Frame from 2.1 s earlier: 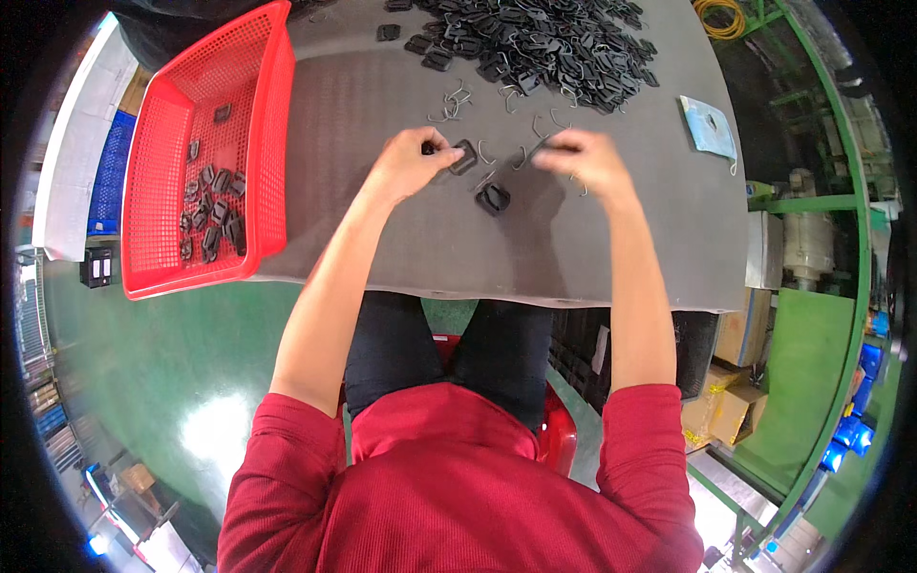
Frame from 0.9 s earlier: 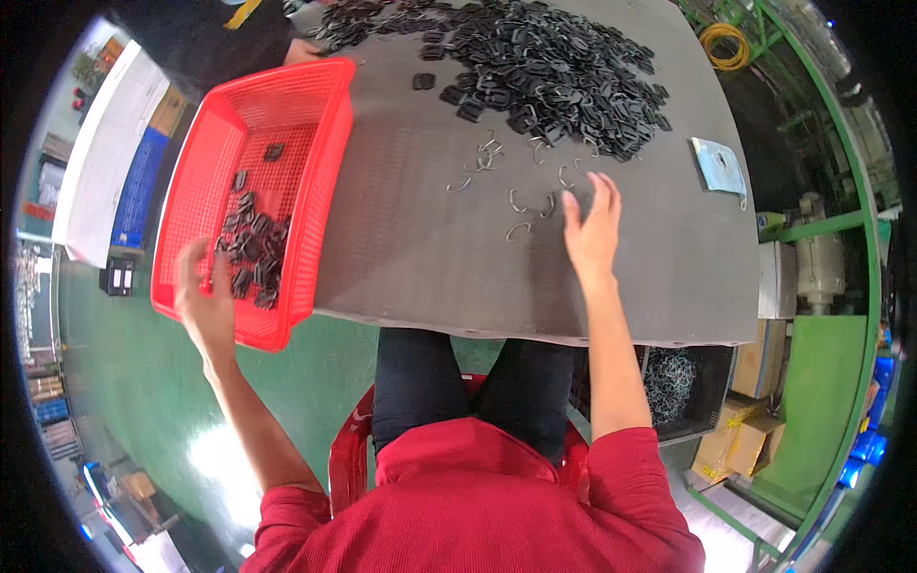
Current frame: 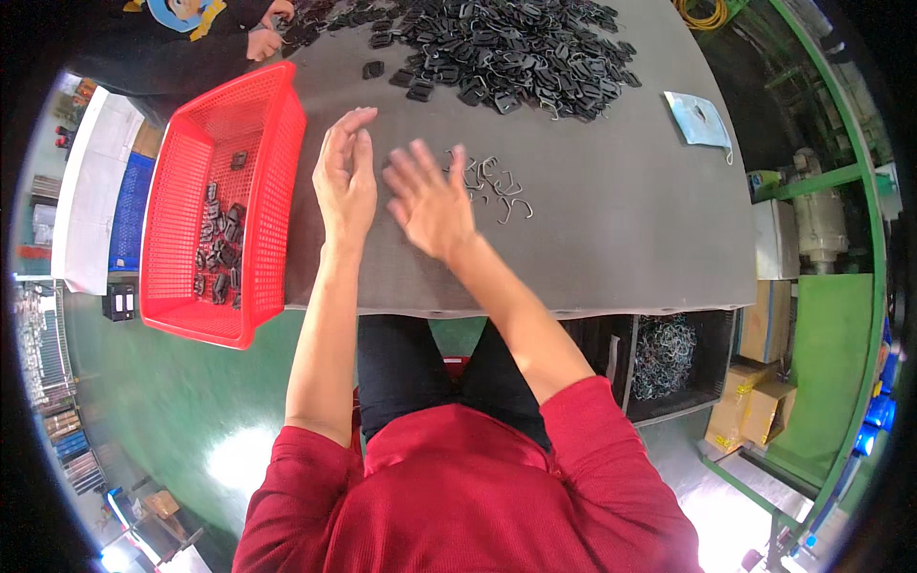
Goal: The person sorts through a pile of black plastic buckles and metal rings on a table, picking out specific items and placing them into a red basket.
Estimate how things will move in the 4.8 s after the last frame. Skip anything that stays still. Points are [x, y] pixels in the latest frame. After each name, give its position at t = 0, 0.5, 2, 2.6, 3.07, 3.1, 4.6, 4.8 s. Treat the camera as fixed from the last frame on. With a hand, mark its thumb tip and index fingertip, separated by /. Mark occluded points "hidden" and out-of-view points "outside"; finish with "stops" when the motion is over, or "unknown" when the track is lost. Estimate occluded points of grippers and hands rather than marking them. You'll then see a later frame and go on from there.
black plastic buckle: hidden hidden hidden hidden hidden hidden [399, 148] [335, 157]
black plastic buckle: hidden hidden hidden hidden hidden hidden [514, 204] [520, 184]
left hand: [362, 134]/[369, 114] [388, 148]/[397, 134] [478, 224]/[467, 189] [416, 170]/[423, 160] [454, 173]/[450, 182] [464, 178]/[457, 187] [406, 142]/[403, 146] [330, 153]/[328, 152]
right hand: [397, 202]/[393, 169] [687, 305]/[698, 290] [573, 144]/[576, 135] [482, 169]/[492, 152] [563, 130]/[577, 129] [557, 131]/[574, 129] [526, 217]/[538, 203] [535, 187]/[547, 191]

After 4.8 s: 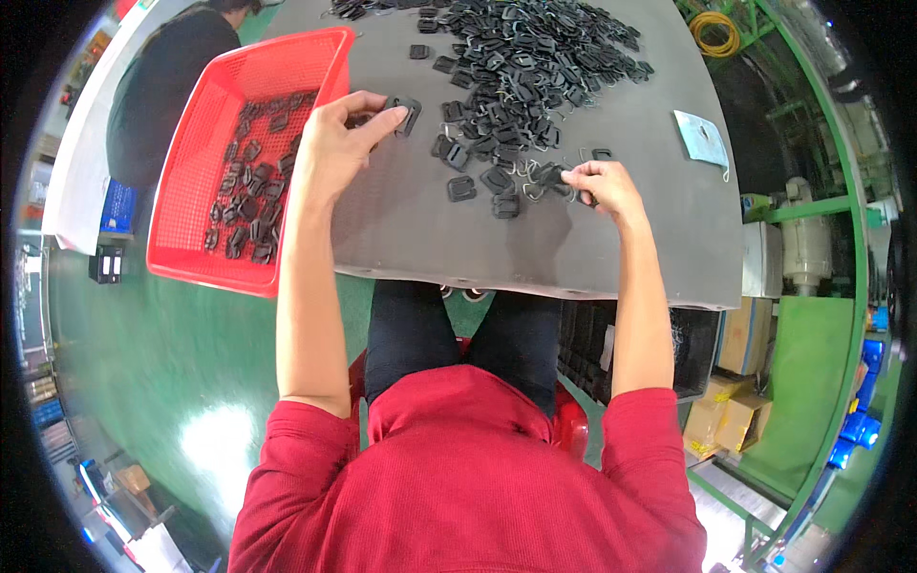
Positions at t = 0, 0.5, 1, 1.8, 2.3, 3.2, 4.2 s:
left hand: [403, 111]/[394, 112] [422, 165]/[421, 158] [380, 152]/[387, 160] [420, 117]/[407, 127] [438, 124]/[419, 119] [407, 162]/[406, 145] [584, 160]/[572, 150]
right hand: [564, 179]/[573, 185] [475, 130]/[490, 124] [427, 81]/[427, 67] [460, 104]/[463, 91] [462, 171]/[481, 154] [491, 175]/[510, 154] [586, 159]/[605, 159]

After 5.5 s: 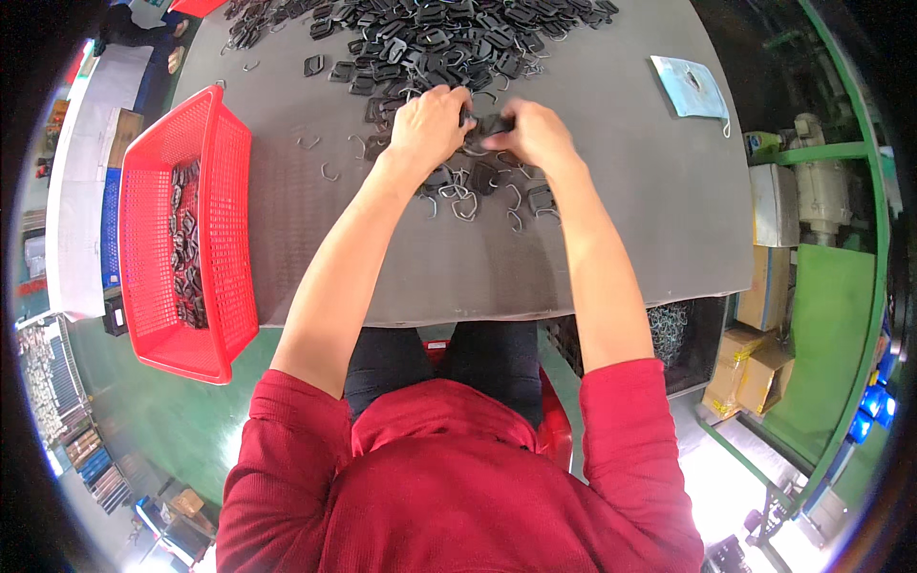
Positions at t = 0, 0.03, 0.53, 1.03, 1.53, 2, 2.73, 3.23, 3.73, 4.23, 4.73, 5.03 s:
left hand: [469, 121]/[463, 101] [472, 118]/[465, 101] [467, 111]/[453, 110] [429, 92]/[404, 95] [345, 167]/[331, 154] [167, 301]/[153, 289] [372, 116]/[370, 107] [362, 115]/[364, 114] [464, 126]/[462, 107] [397, 89]/[411, 98] [440, 143]/[428, 124] [427, 107]/[425, 116]
right hand: [488, 148]/[507, 123] [501, 147]/[518, 123] [531, 110]/[525, 101] [487, 134]/[493, 124] [460, 140]/[467, 128] [144, 283]/[139, 239] [476, 112]/[475, 113] [472, 127]/[481, 127] [505, 68]/[506, 77] [501, 58]/[512, 69] [534, 86]/[532, 56] [561, 104]/[545, 69]

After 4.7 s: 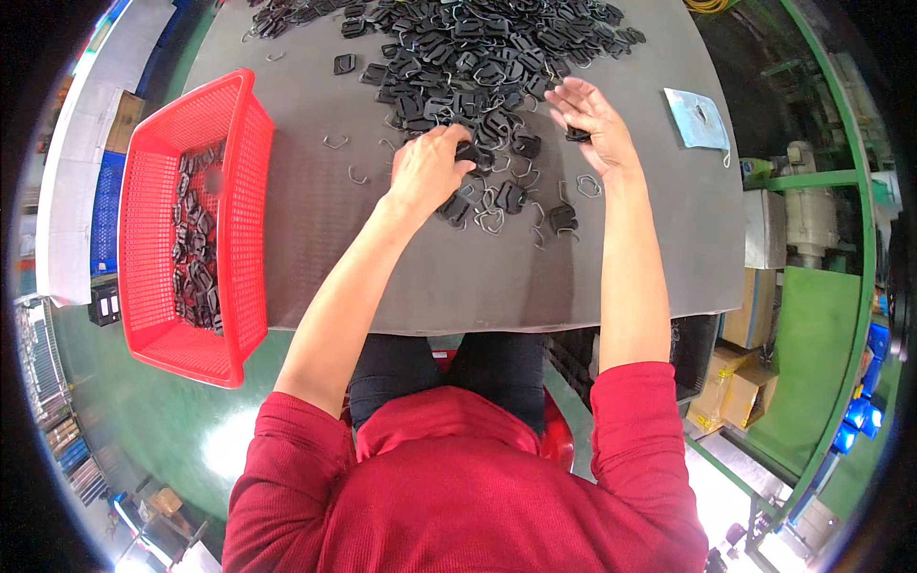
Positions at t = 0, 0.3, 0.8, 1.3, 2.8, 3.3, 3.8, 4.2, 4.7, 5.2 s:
left hand: [471, 156]/[461, 136] [467, 120]/[462, 129] [450, 106]/[458, 102] [470, 163]/[458, 142] [158, 261]/[145, 254] [457, 204]/[448, 177] [495, 166]/[502, 157] [559, 214]/[545, 206] [417, 126]/[403, 131] [393, 109]/[398, 112]
right hand: [564, 111]/[564, 81] [586, 130]/[574, 95] [492, 128]/[509, 117] [553, 131]/[553, 123] [164, 245]/[171, 201] [509, 186]/[518, 172] [606, 184]/[611, 174] [592, 149]/[586, 147] [522, 152]/[521, 150] [566, 151]/[560, 131]

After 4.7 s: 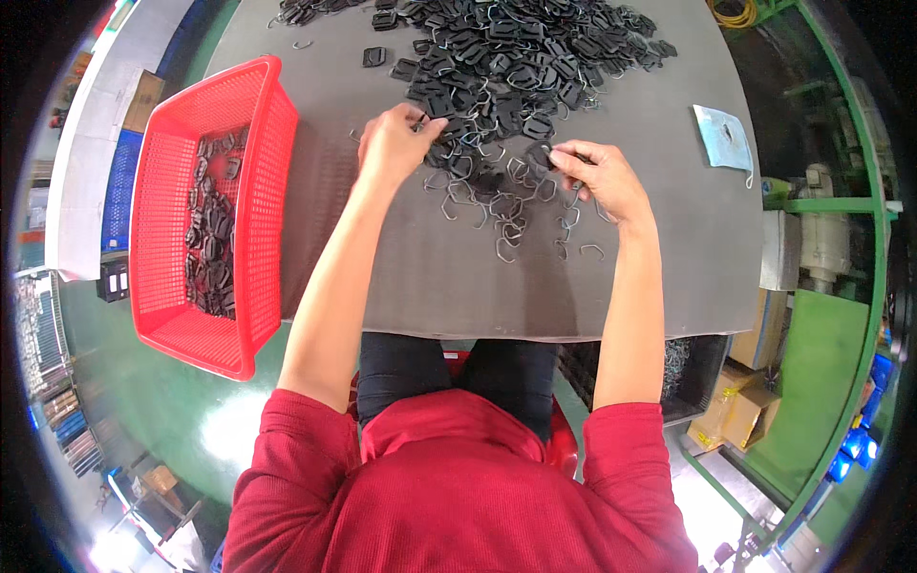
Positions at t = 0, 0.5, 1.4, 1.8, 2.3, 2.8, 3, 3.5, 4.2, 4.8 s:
left hand: [446, 125]/[431, 129] [425, 106]/[428, 109] [401, 124]/[382, 126] [173, 247]/[155, 236] [486, 252]/[498, 230] [450, 122]/[439, 105] [450, 121]/[445, 114] [512, 128]/[496, 117] [397, 102]/[400, 108] [422, 119]/[435, 106]
right hand: [552, 160]/[550, 158] [596, 163]/[591, 142] [553, 129]/[562, 130] [181, 193]/[195, 140] outside [537, 146]/[548, 129] [556, 148]/[565, 132] [584, 147]/[585, 145] [518, 191]/[536, 171] [490, 152]/[509, 141]

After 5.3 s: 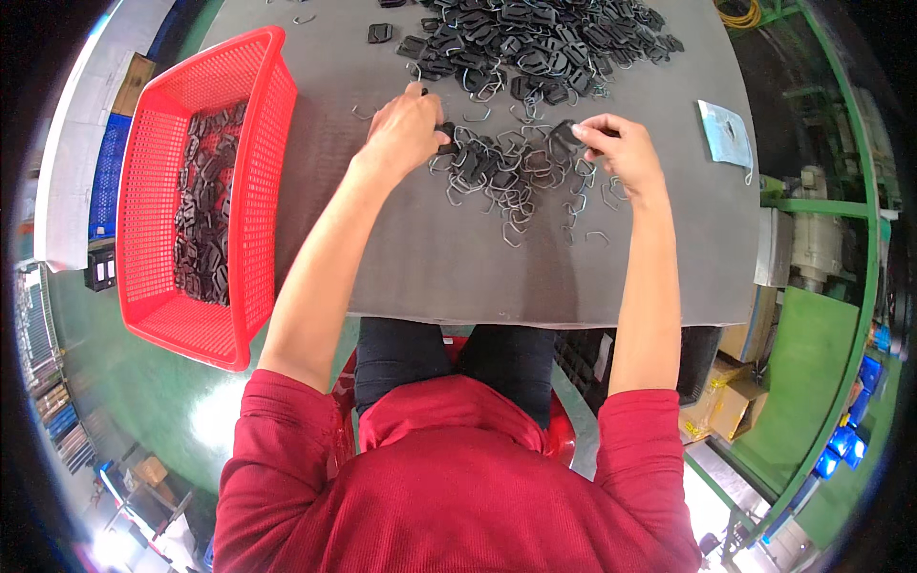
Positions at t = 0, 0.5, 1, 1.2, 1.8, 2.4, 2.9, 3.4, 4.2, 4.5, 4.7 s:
black plastic buckle: hidden hidden hidden hidden hidden [465, 154] [487, 115] [480, 139] [463, 194] [399, 186] hidden
black plastic buckle: hidden hidden hidden hidden hidden [538, 187] [574, 159] hidden hidden hidden hidden
left hand: [440, 137]/[434, 117] [411, 112]/[398, 108] [410, 111]/[391, 101] [333, 128]/[313, 119] [400, 144]/[407, 127] [472, 146]/[466, 136] [477, 107]/[479, 100] [463, 116]/[488, 120] [467, 198]/[471, 141] [410, 154]/[421, 157] [453, 92]/[438, 102]
right hand: [579, 130]/[580, 131] [474, 171]/[480, 144] [547, 139]/[554, 136] [432, 116]/[445, 110] [471, 166]/[486, 155] [529, 178]/[549, 158] [579, 157]/[587, 135] [592, 147]/[616, 128] [476, 158]/[479, 161] [501, 130]/[516, 122] [491, 133]/[507, 125]

